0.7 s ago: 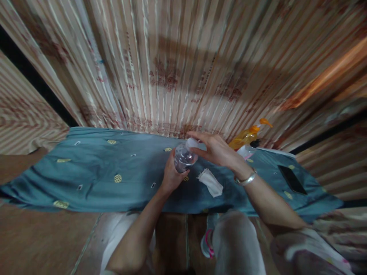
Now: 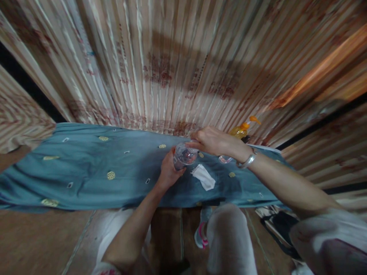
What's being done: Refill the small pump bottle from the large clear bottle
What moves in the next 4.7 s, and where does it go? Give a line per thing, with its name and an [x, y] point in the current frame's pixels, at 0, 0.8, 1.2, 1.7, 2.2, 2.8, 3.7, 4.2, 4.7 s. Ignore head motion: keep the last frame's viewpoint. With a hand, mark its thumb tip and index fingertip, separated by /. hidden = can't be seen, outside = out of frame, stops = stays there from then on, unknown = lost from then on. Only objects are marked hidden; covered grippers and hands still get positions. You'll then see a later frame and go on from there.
large clear plastic bottle with white cap: [185, 155] [175, 152] [176, 155] [185, 158] [185, 155] [185, 151] [163, 145] [164, 147] [160, 146]
white tissue: [203, 176] [203, 176] [202, 171] [200, 140] [184, 148] [201, 148] [186, 172] [182, 172] [179, 172]
left hand: [184, 167]/[176, 147] [180, 164]/[167, 144] [183, 165]/[169, 150] [191, 167]/[183, 151] unknown
right hand: [188, 146]/[193, 144] [203, 164]/[202, 155] [205, 173]/[202, 169] [198, 145]/[192, 135] [188, 164]/[179, 155] [191, 144]/[188, 144] [185, 174]/[184, 168] unknown

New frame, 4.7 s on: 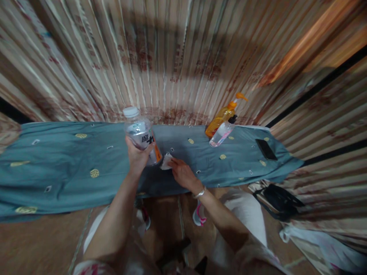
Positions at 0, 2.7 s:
large clear plastic bottle with white cap: [142, 137] [150, 142]
white tissue: [167, 161] [184, 166]
left hand: [155, 143]/[136, 134] [160, 155]/[134, 139]
right hand: [177, 167]/[169, 163] [224, 154]/[222, 159]

